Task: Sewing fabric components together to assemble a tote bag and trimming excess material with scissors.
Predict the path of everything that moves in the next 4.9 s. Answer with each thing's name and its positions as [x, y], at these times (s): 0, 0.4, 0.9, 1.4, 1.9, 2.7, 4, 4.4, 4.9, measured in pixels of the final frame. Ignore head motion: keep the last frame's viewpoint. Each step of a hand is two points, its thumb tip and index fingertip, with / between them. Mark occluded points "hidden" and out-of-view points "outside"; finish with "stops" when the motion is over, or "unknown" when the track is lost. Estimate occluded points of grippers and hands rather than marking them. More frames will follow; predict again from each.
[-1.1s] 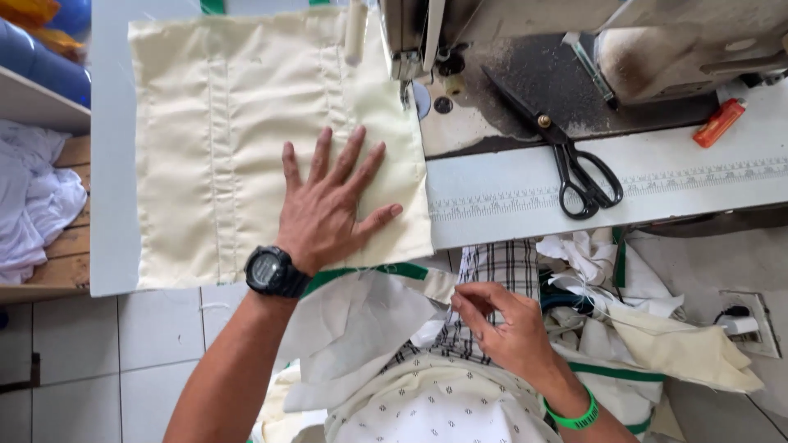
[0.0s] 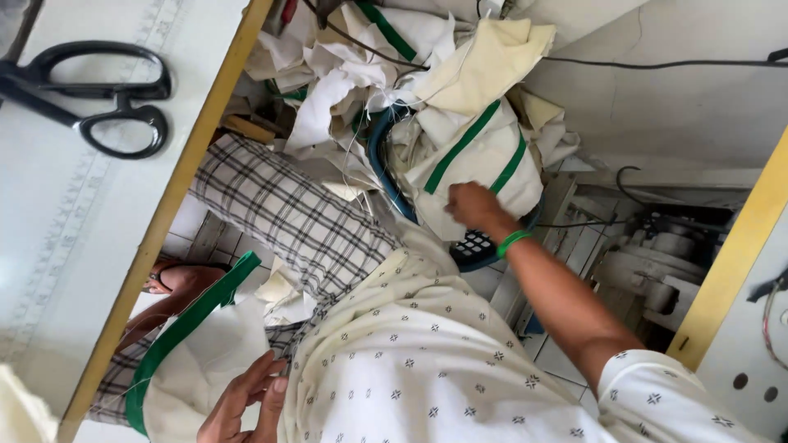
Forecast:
plain white fabric piece: hidden hidden hidden hidden hidden [543, 194] outside outside outside
cream cloth with two green stripes: [480, 162] [478, 166] [475, 171] [476, 167] [479, 163] [507, 156] stops
left hand: [281, 372]/[268, 350] [286, 373]/[272, 350] [285, 372]/[273, 346] [288, 367]/[278, 341] [293, 363]/[281, 339] [295, 356]/[283, 328] outside outside outside
right hand: [447, 208]/[456, 206] [426, 223]/[435, 224] [424, 234]/[434, 211] [424, 219]/[430, 196] [430, 212]/[437, 201] [559, 155]/[553, 145] [166, 241]/[175, 219] outside/[101, 430] outside

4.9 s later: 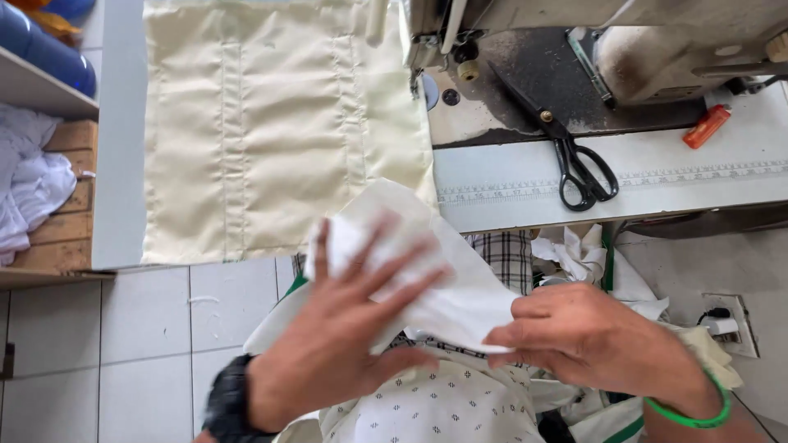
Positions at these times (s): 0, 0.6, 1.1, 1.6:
plain white fabric piece: [419, 271] [357, 287] [307, 166] [309, 164]
left hand: [422, 366]/[423, 274] [172, 268]/[181, 243] [342, 130]/[346, 85] [359, 93]/[354, 85]
right hand: [505, 361]/[497, 346] [609, 229]/[600, 197] [403, 127]/[406, 120] [414, 208]/[423, 185]

